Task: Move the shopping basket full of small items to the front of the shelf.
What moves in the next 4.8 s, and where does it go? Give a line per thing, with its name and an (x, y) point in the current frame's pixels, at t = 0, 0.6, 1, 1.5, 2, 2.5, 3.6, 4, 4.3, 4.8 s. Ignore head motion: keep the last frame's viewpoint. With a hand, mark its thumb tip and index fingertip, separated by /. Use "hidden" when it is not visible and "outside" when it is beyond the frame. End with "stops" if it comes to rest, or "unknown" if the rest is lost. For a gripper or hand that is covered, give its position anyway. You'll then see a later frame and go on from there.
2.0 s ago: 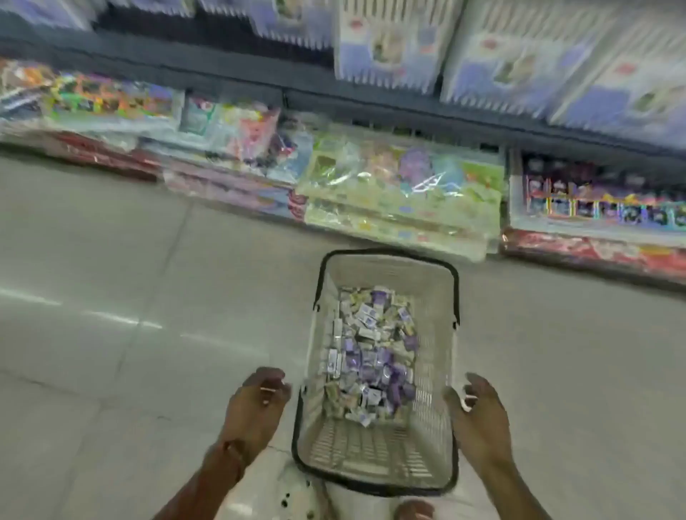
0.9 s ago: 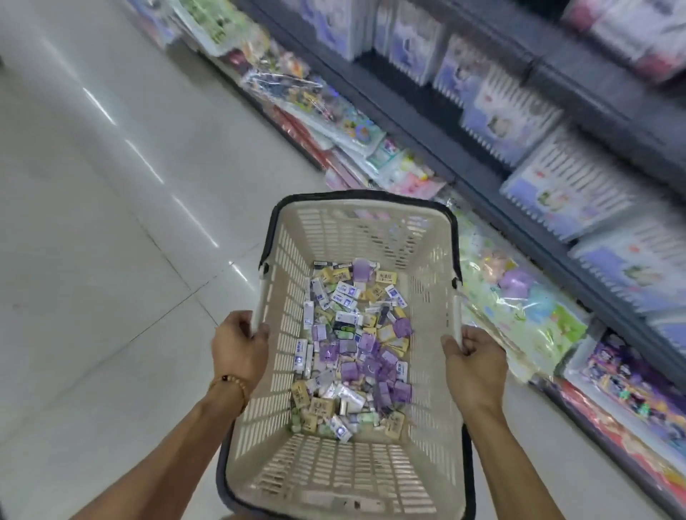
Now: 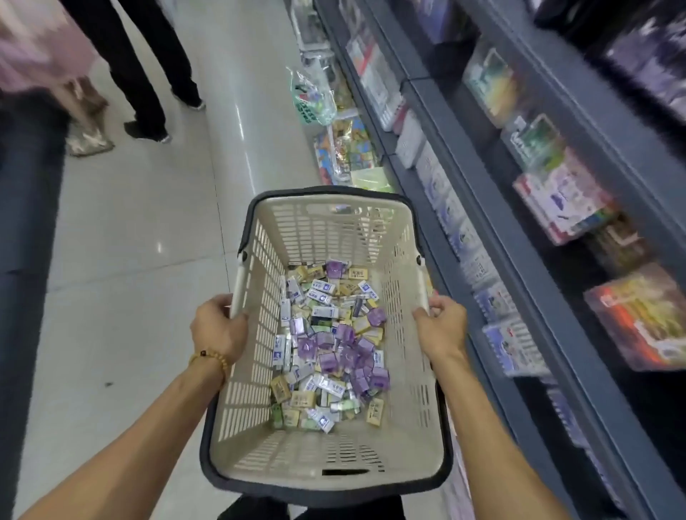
beige shopping basket of small items: (329, 343) (308, 106) (288, 19) outside outside outside outside outside stops
left hand: (243, 306)/(240, 298) (242, 70)/(238, 71) outside outside outside outside outside outside outside outside
right hand: (414, 308)/(415, 305) (364, 55)/(364, 49) outside outside outside outside outside outside outside outside

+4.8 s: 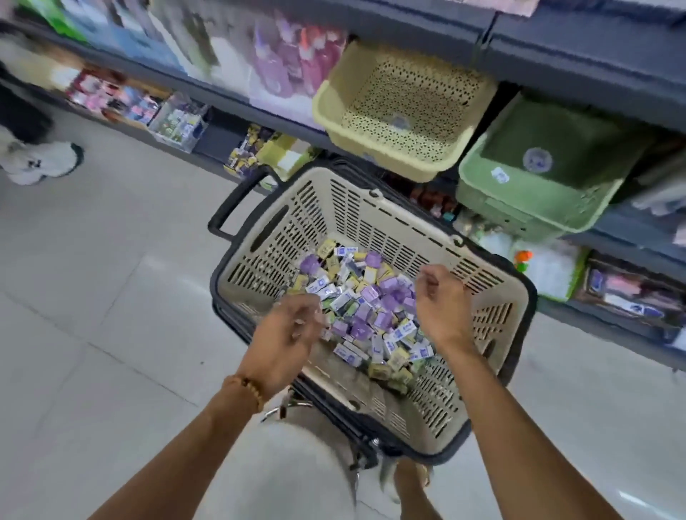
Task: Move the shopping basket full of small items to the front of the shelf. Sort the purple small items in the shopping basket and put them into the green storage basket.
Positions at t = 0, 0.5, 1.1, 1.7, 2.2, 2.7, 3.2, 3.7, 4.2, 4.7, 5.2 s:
purple pencil sharpener: (373, 259) (373, 259) (373, 259) (364, 258) (333, 256) (343, 262) (365, 306) hidden hidden hidden hidden
white and blue eraser: hidden hidden hidden hidden hidden hidden (371, 275) (357, 270) (361, 271) (364, 271) (356, 269)
left hand: (321, 312)/(324, 301) (356, 260)/(361, 238) (346, 295)/(367, 258) (322, 285)/(335, 251) (321, 294)/(325, 263) (316, 301)/(340, 261) (311, 298)/(337, 264) (334, 274)/(338, 262) (334, 250)/(327, 253) (341, 260)/(337, 251) (331, 254)/(332, 246)
right hand: (421, 277)/(413, 276) (405, 289)/(421, 290) (390, 308)/(395, 294) (355, 276)/(365, 248) (337, 265)/(339, 263) (349, 278)/(353, 266) (356, 313)/(352, 310) (354, 279)/(359, 253) (355, 278)/(365, 258) (357, 276)/(368, 259) (362, 283)/(363, 266)

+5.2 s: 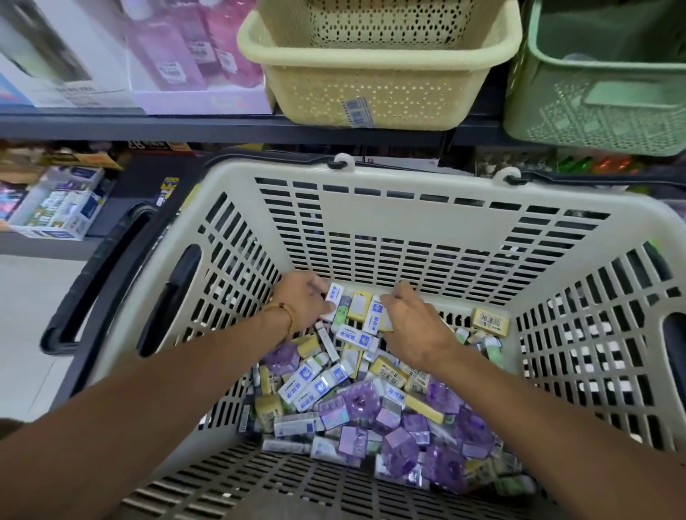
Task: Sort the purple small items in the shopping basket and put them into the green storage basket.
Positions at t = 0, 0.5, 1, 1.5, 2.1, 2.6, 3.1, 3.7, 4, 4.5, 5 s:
white and blue eraser: (332, 298) (321, 301) (310, 304) stops
white and blue eraser: (374, 316) (362, 309) stops
white and blue eraser: hidden hidden (413, 328) (426, 332) (409, 313) (356, 311) stops
yellow eraser: hidden hidden hidden hidden (391, 385) (392, 388) (368, 372) (287, 320) (297, 308) (270, 288) (268, 274)
white and blue eraser: hidden hidden hidden hidden hidden hidden (342, 352) (249, 315) (261, 303) (226, 288) (222, 277)
left hand: (329, 306)/(326, 295) (344, 318)/(336, 292) (353, 374)/(374, 336) (383, 421)/(389, 366) (392, 400)/(394, 374) (394, 398)/(393, 389) (366, 370)/(363, 369) (283, 319)/(283, 319) (297, 308)/(292, 302) (267, 293)/(267, 292) (268, 276)/(267, 275)
right hand: (394, 332)/(382, 308) (378, 322)/(373, 289) (415, 340)/(419, 315) (425, 340)/(417, 315) (417, 310)/(415, 296) (422, 327)/(409, 292) (417, 323)/(407, 305) (319, 317)/(321, 282) (407, 306)/(401, 300) (383, 331)/(371, 297) (354, 373)/(347, 352)

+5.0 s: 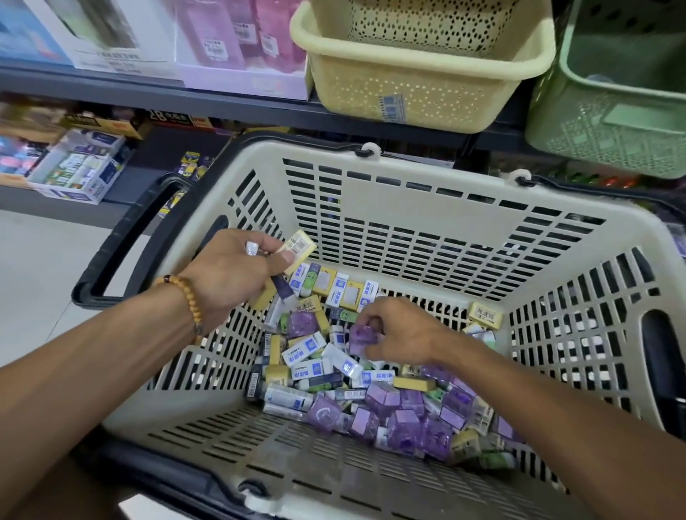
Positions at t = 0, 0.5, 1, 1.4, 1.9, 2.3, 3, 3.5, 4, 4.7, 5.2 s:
purple pencil sharpener: (363, 338) (387, 359) stops
yellow eraser: (296, 250) (366, 282) (395, 303) (393, 302) (395, 304) stops
green and dark blue eraser: (283, 287) (344, 317) (328, 289) (330, 282) (368, 273) (419, 306) (411, 310) stops
white and blue eraser: (252, 249) (327, 275) (292, 250) (286, 247) (309, 257) (333, 302) (350, 285) (352, 287) (371, 288) (379, 294) (404, 297)
yellow eraser: hidden hidden hidden hidden hidden hidden hidden (426, 291) (432, 311) stops
left hand: (294, 252)/(292, 251) (357, 292)/(353, 287) (326, 264)/(325, 261) (322, 262)/(321, 259) (353, 270)/(346, 270) (354, 284)/(359, 282) (366, 286)/(365, 276) (362, 268)/(362, 266) (356, 282)/(358, 276) (373, 308)/(369, 293) (320, 407)/(355, 345)
right hand: (360, 353)/(355, 333) (372, 278)/(365, 276) (381, 317)/(393, 280) (376, 305)/(385, 284) (378, 287)/(373, 273) (425, 306)/(417, 299) (421, 298)/(416, 296) (431, 297)/(421, 292) (443, 308)/(437, 296) (389, 282)/(383, 293) (404, 283)/(409, 294)

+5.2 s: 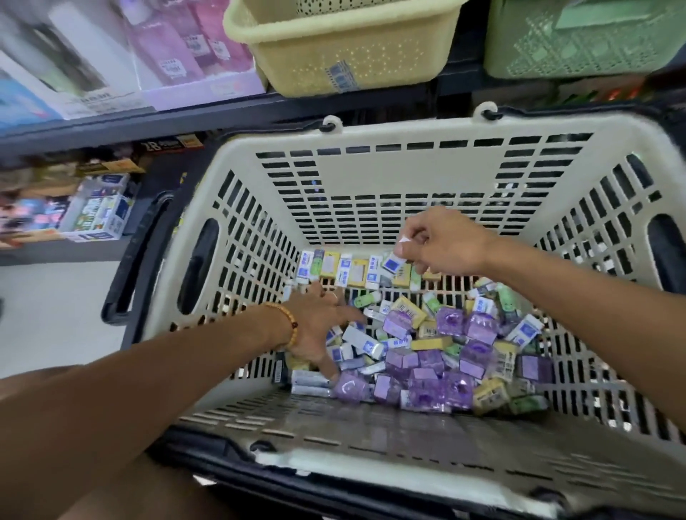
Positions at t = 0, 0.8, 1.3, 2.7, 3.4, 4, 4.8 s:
white and blue eraser: (396, 259) (422, 254) (423, 254) (381, 261) (368, 273) (357, 283) (336, 272)
handful of erasers and a sharpener: hidden hidden hidden (319, 347) (297, 324) (272, 317) (257, 303)
white and blue eraser: hidden hidden hidden (321, 294) (296, 275) (345, 260) (322, 270)
white and blue eraser: hidden hidden hidden (341, 367) (325, 343) (288, 320) (268, 283)
left hand: (338, 379)/(365, 318) (359, 405)/(397, 337) (341, 403)/(390, 344) (338, 345)/(329, 310) (317, 327)/(313, 308) (312, 302)/(306, 301) (275, 254)/(278, 269)
right hand: (393, 246)/(400, 256) (419, 243)/(424, 250) (418, 245)/(424, 249) (392, 249)/(387, 260) (304, 245)/(305, 272) (350, 260)/(356, 270) (333, 284)/(334, 266)

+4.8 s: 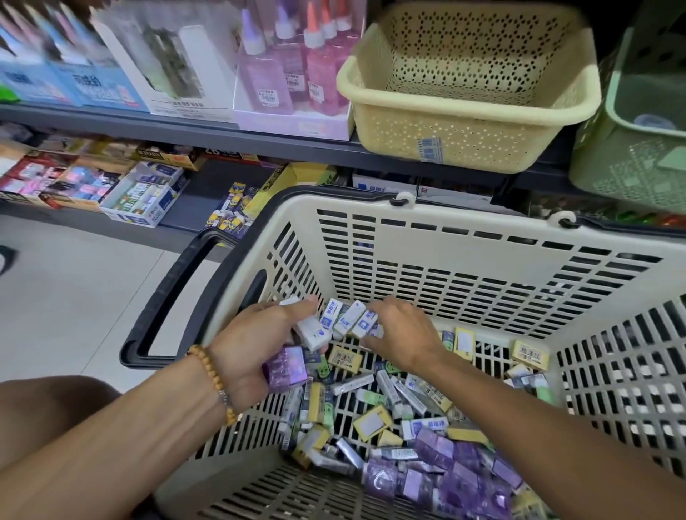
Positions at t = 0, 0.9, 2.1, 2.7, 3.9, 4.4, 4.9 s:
handful of erasers and a sharpener: (296, 348) (302, 348) (335, 340) hidden hidden hidden hidden
white and blue eraser: (311, 330) (400, 321) hidden (369, 323) stops
green and dark blue eraser: hidden hidden (363, 330) (380, 325) (418, 346) stops
yellow eraser: hidden hidden hidden (344, 328) (484, 339) (480, 338) (479, 343)
small bunch of white erasers: hidden hidden hidden hidden (400, 436) (432, 448) (441, 448)
left hand: (325, 302)/(325, 319) (328, 317)/(334, 315) (356, 344)/(351, 329) (356, 348)/(351, 328) (368, 456)/(426, 416) (437, 492)/(450, 432) (450, 493)/(466, 465)
right hand: (359, 336)/(364, 317) (399, 316)/(401, 305) (362, 319)/(359, 320) (394, 324)/(384, 322) (478, 330)/(479, 335) (475, 330)/(475, 332) (473, 335)/(474, 336)

